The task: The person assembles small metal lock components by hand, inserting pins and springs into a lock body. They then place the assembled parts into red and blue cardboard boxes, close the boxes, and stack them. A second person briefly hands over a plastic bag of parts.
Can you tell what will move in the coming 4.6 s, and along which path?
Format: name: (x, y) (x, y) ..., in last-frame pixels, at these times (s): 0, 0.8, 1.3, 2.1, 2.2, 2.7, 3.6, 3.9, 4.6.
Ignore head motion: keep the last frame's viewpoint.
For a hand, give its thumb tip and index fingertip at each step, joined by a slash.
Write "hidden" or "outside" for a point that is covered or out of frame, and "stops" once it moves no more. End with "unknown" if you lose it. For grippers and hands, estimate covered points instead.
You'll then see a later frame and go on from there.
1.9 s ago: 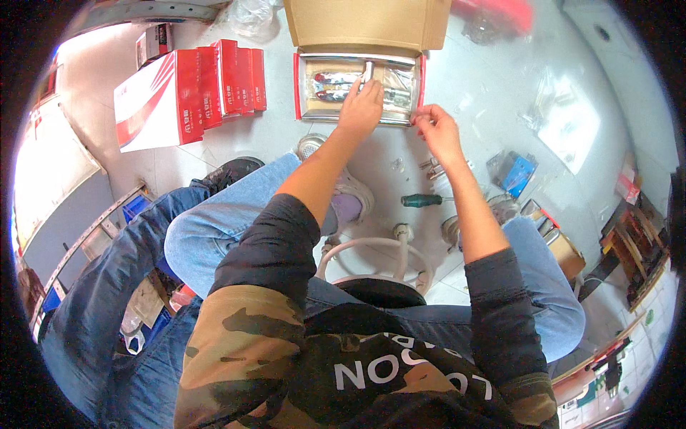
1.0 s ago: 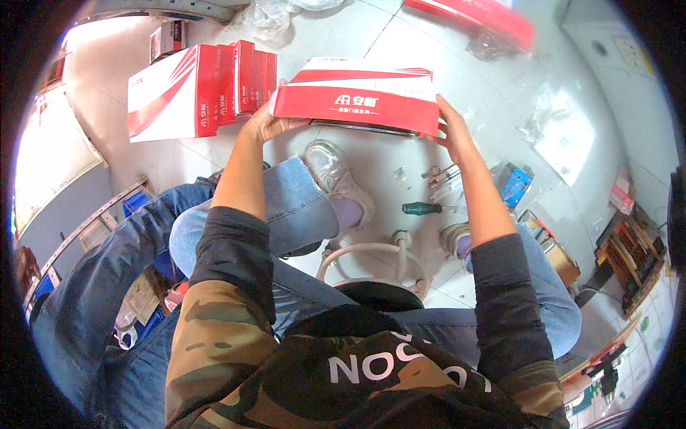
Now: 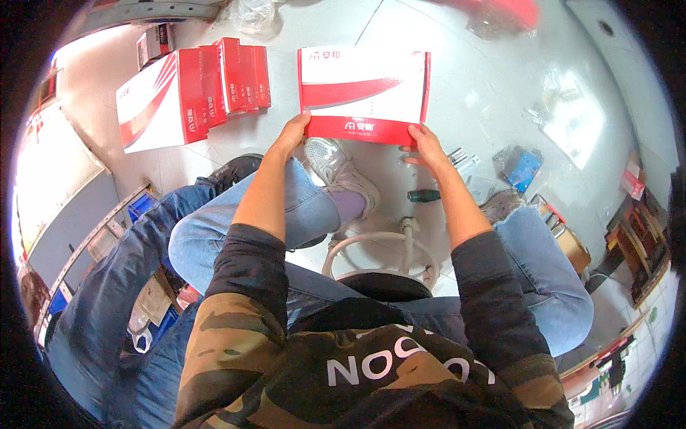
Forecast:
red and white cardboard box: (363, 93) (364, 70) (373, 45) (355, 70) (346, 81) (340, 114) (338, 111) (359, 116) (334, 136)
left hand: (310, 114)/(315, 116) (301, 83)/(294, 70) (311, 37)/(301, 31) (308, 67)/(319, 60) (292, 84)/(305, 73) (285, 106)/(297, 101) (286, 101)/(299, 99) (308, 104)/(322, 95) (292, 120)/(302, 117)
right hand: (410, 126)/(410, 126) (419, 111)/(432, 98) (433, 62)/(452, 47) (427, 195)/(427, 186) (427, 193)/(428, 184) (460, 177)/(462, 178) (460, 144)/(473, 122) (532, 166)/(549, 148) (506, 252)/(505, 250)

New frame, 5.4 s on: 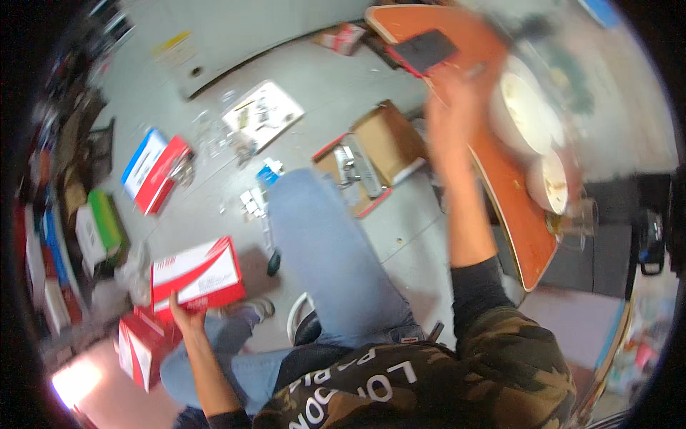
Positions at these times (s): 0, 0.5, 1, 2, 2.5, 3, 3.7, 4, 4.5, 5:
red and white cardboard box: (196, 277) (124, 296) (137, 345) (135, 351) (135, 351) (135, 351) (134, 354) (131, 364) stops
red and silver marker pen: (469, 73) hidden hidden (177, 290) (105, 357) (115, 365) (127, 323) (130, 347) (228, 190) (222, 245)
black marker cap: hidden hidden hidden (186, 347) hidden hidden hidden hidden hidden (172, 379)
left hand: (172, 288)/(182, 279) (117, 336)/(117, 314) (140, 367)/(147, 356) (183, 348)/(180, 330) (143, 353)/(135, 350) (167, 350)/(146, 350) (147, 381)/(151, 384) (146, 379)/(148, 390) (178, 342)/(171, 338) (145, 417)/(128, 332)
right hand: (428, 103)/(430, 91) (461, 41)/(466, 36) outside (167, 347)/(165, 337) (109, 358)/(110, 350) (120, 348)/(118, 342) (130, 328)/(126, 311) (130, 339)/(122, 322) (190, 242)/(188, 214) (198, 352)/(183, 331)

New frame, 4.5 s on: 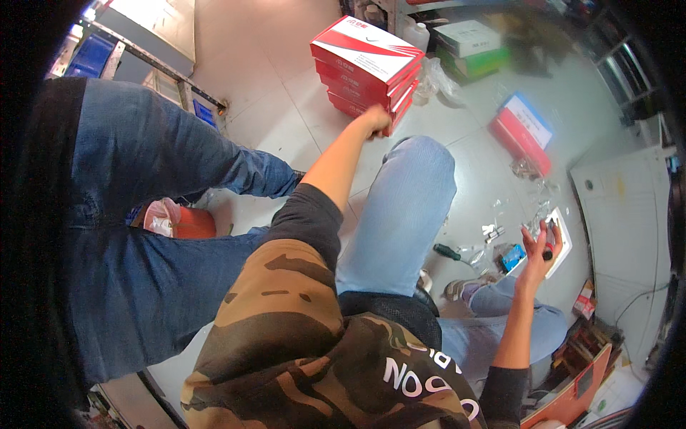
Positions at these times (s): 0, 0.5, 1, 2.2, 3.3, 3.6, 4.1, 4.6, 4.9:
red and silver marker pen: (544, 249) (549, 272) (502, 307) hidden hidden (571, 404) stops
black marker cap: hidden (519, 224) (505, 300) hidden hidden hidden hidden hidden hidden
left hand: (389, 130)/(387, 117) (524, 171)/(551, 179) (515, 314)/(519, 297) (494, 204)/(503, 185) (449, 156)/(443, 143) (449, 168)/(445, 155) (450, 174)/(445, 162) (453, 178)/(448, 165) (467, 152)/(470, 139)
right hand: (544, 231)/(552, 225) (568, 307)/(576, 294) (508, 325)/(515, 311) (577, 394)/(582, 393) (531, 257)/(533, 255) (521, 279)/(523, 273) (525, 270)/(528, 262) stops

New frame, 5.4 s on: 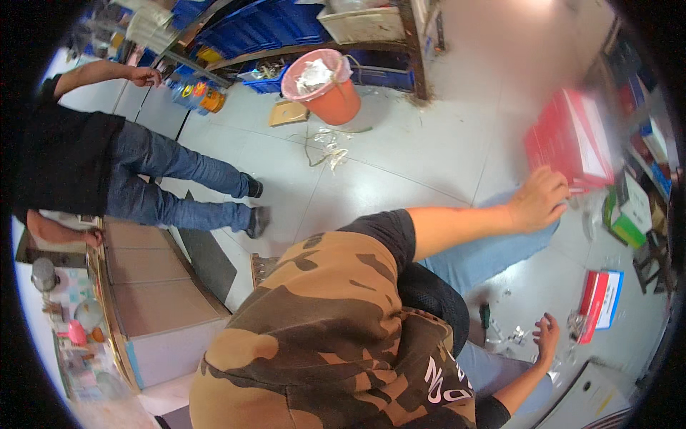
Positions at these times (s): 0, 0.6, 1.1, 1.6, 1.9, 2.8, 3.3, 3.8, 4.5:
clear plastic bag of lock parts: (576, 324) (576, 324) (576, 324) (576, 324) (577, 316) (596, 117) (535, 79) (526, 86) (525, 92)
left hand: (563, 210)/(566, 198) (562, 221)/(566, 220) (556, 206)/(565, 201) (540, 176)/(538, 166) (541, 183)/(543, 173) (565, 117)/(581, 117) (487, 68)/(522, 67) (502, 99)/(516, 89) (504, 110)/(513, 99)
right hand: (543, 320)/(546, 314) (521, 346)/(526, 342) (572, 360)/(571, 358) (579, 333)/(585, 333) (579, 324)/(580, 325) (598, 360)/(607, 353) (542, 386)/(551, 382) stops

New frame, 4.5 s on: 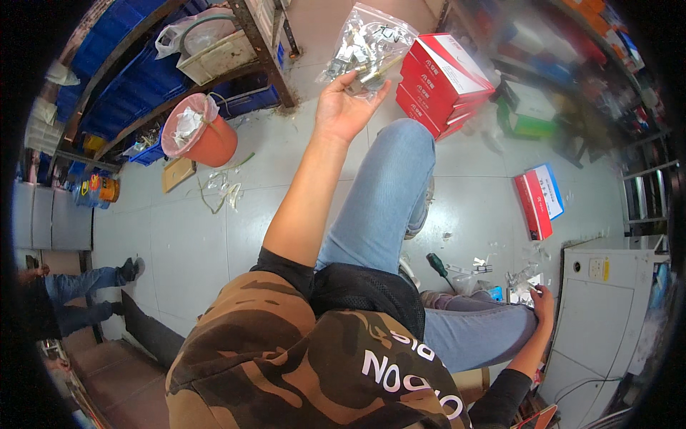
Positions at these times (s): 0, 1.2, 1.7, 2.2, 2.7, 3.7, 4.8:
clear plastic bag of lock parts: (369, 49) (422, 92) (420, 96) (425, 101) (491, 214) (535, 246) hidden
left hand: (353, 72)/(361, 60) (383, 89)/(409, 88) (394, 100)/(406, 90) (395, 101)/(410, 94) (480, 190)/(490, 199) (501, 177)/(499, 172) (499, 180)/(495, 176)
right hand: (532, 291)/(536, 287) (529, 289)/(533, 288) (528, 290)/(534, 286) (530, 290)/(535, 286) (522, 243)/(513, 230) (529, 245)/(545, 242) (538, 198)/(546, 200)

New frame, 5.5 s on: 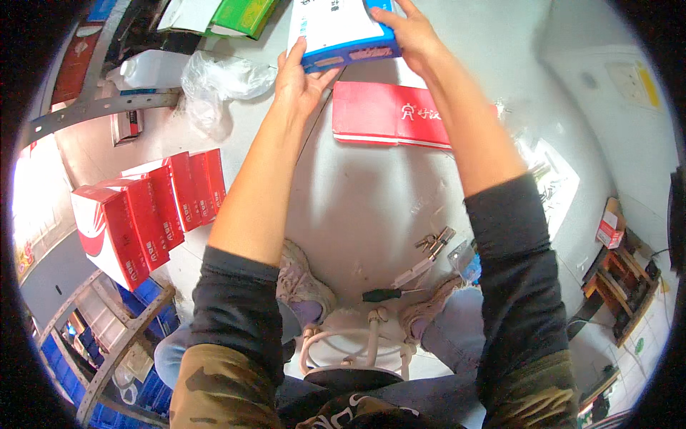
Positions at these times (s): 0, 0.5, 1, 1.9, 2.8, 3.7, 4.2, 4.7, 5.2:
blue and white cardboard box: (343, 30) (396, 237) (421, 408) (403, 370) (346, 214) (343, 214) (343, 217) (346, 216) (348, 214)
plastic-wrapped steel handle plate: hidden hidden hidden (413, 355) (344, 196) (340, 197) (348, 196) (353, 206) (357, 201)
left hand: (304, 42)/(301, 43) (261, 254)/(260, 197) (313, 424)/(323, 381) (270, 395)/(273, 341) (266, 186)/(275, 191) (325, 224)/(327, 208) (326, 211)/(307, 189) (307, 257)/(310, 245) (310, 232)/(322, 225)
right hand: (370, 13)/outside (490, 267)/(479, 222) (497, 384)/(495, 354) (489, 333)/(479, 314) (402, 222)/(409, 213) (362, 195)/(382, 176) (402, 178)/(407, 167) (397, 220)/(400, 208) (384, 215)/(388, 206)

